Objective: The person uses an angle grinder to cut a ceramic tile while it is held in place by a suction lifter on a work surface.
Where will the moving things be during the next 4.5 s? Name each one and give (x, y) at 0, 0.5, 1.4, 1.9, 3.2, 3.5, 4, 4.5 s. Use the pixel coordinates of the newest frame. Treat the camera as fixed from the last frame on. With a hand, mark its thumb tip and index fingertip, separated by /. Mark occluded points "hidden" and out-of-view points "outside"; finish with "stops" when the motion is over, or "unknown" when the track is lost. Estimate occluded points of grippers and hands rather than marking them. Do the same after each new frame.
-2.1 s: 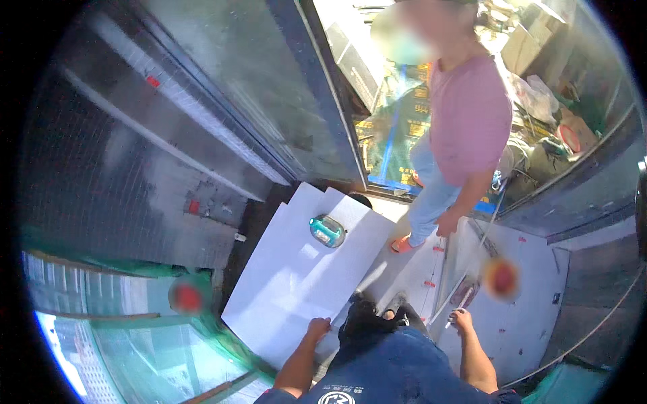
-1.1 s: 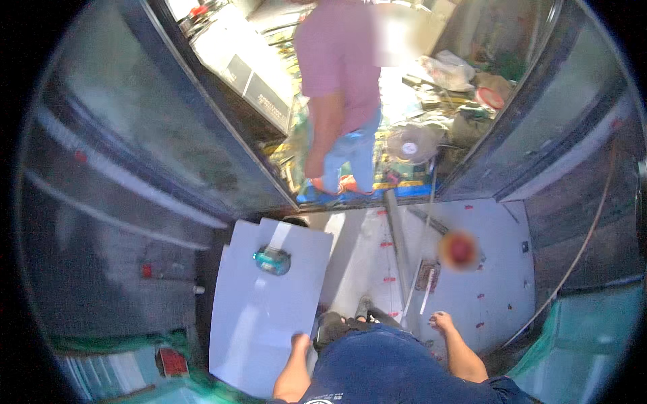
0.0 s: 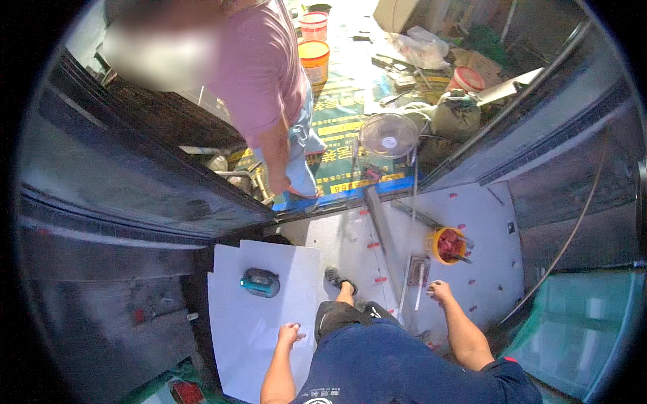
teal corded angle grinder: (456, 100) (456, 100) (456, 100) (460, 106) (395, 135) (330, 209) (249, 260) (219, 329)
left hand: (298, 327)/(300, 326) (291, 308)/(295, 305) (302, 280)/(302, 279) (334, 250)/(331, 253) (337, 256)/(340, 266) (340, 274)/(339, 271) (263, 269)/(278, 264) (221, 334)/(233, 336)
right hand: (430, 285)/(428, 285) (420, 274)/(419, 272) (442, 177)/(442, 179) (449, 108)/(459, 122) (404, 159)/(403, 147) (348, 231)/(345, 212) (273, 282)/(270, 269) (321, 285)/(321, 277)

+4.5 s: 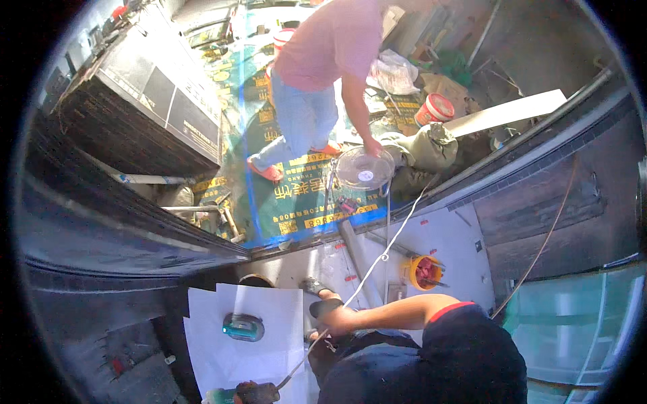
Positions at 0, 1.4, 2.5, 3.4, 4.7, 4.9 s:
teal corded angle grinder: (235, 396) outside outside outside (273, 332) (287, 316)
left hand: (232, 396)/(246, 397) outside outside outside (340, 391)/(338, 393) (333, 385)/(332, 388)
right hand: (326, 335)/(324, 327) (383, 258)/(370, 246) outside/(294, 397) (307, 353)/(316, 342) (288, 324)/(283, 321) (296, 303)/(299, 308)

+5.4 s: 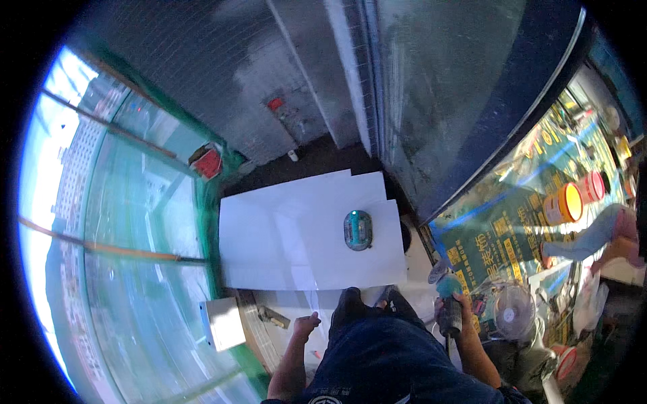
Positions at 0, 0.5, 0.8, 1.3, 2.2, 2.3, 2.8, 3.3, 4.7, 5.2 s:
teal corded angle grinder: (448, 298) (447, 303) (439, 301) (438, 305) (433, 300) (433, 300) (434, 302) (427, 292) (394, 217) (397, 202)
left hand: (316, 315)/(318, 321) (315, 308)/(313, 310) (315, 307)/(314, 306) (317, 302)/(316, 300) (312, 304)/(312, 303) (312, 303)/(312, 302) (311, 305)/(310, 303) (324, 301)/(321, 303) (392, 255)/(395, 238) (407, 226)/(399, 225)
right hand: (459, 292)/(443, 298) (453, 300)/(439, 300) (443, 296)/(432, 298) (441, 300)/(429, 299) (435, 294)/(423, 297) (434, 294)/(422, 297) (435, 297)/(423, 299) (430, 290)/(417, 292) (392, 221)/(389, 224) (396, 206)/(393, 207)

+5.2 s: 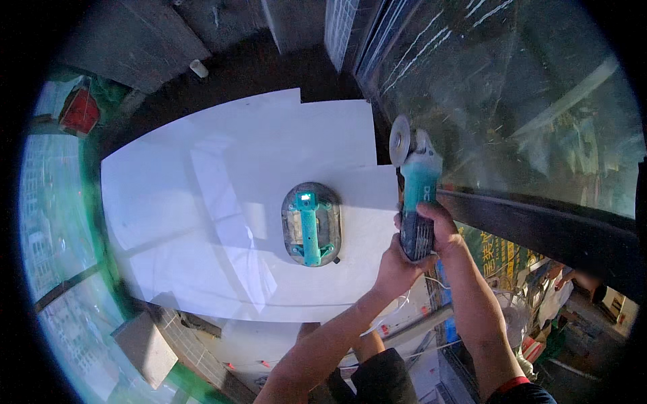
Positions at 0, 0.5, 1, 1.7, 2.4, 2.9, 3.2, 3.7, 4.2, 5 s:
teal corded angle grinder: (419, 192) (406, 147) (397, 134) stops
left hand: (437, 259)/(410, 241) (420, 196)/(398, 187) (412, 175)/(393, 174) stops
right hand: (421, 211)/(406, 203) (402, 159)/(394, 163) (395, 143)/(387, 149) stops

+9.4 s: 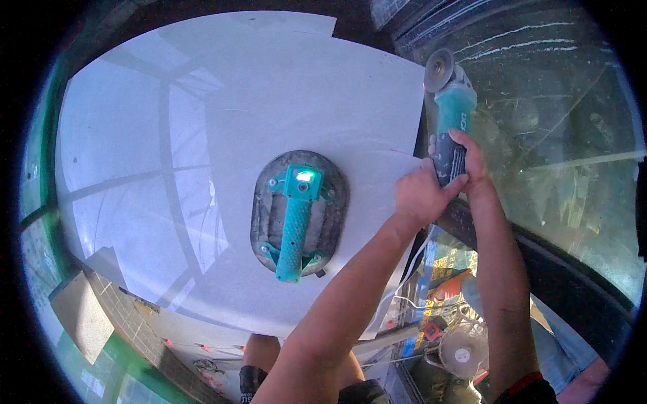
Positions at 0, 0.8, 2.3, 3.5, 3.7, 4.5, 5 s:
left hand: (466, 179)/(431, 176) (466, 181)/(431, 177) (467, 183)/(432, 189) (466, 190)/(433, 184) (468, 190)/(433, 183) (467, 194)/(433, 182) (468, 197)/(432, 182)
right hand: (453, 129)/(437, 137) (454, 129)/(438, 137) (455, 133)/(438, 139) (457, 138)/(439, 146) (457, 138)/(439, 147) (457, 145)/(440, 152) (457, 146)/(439, 155)

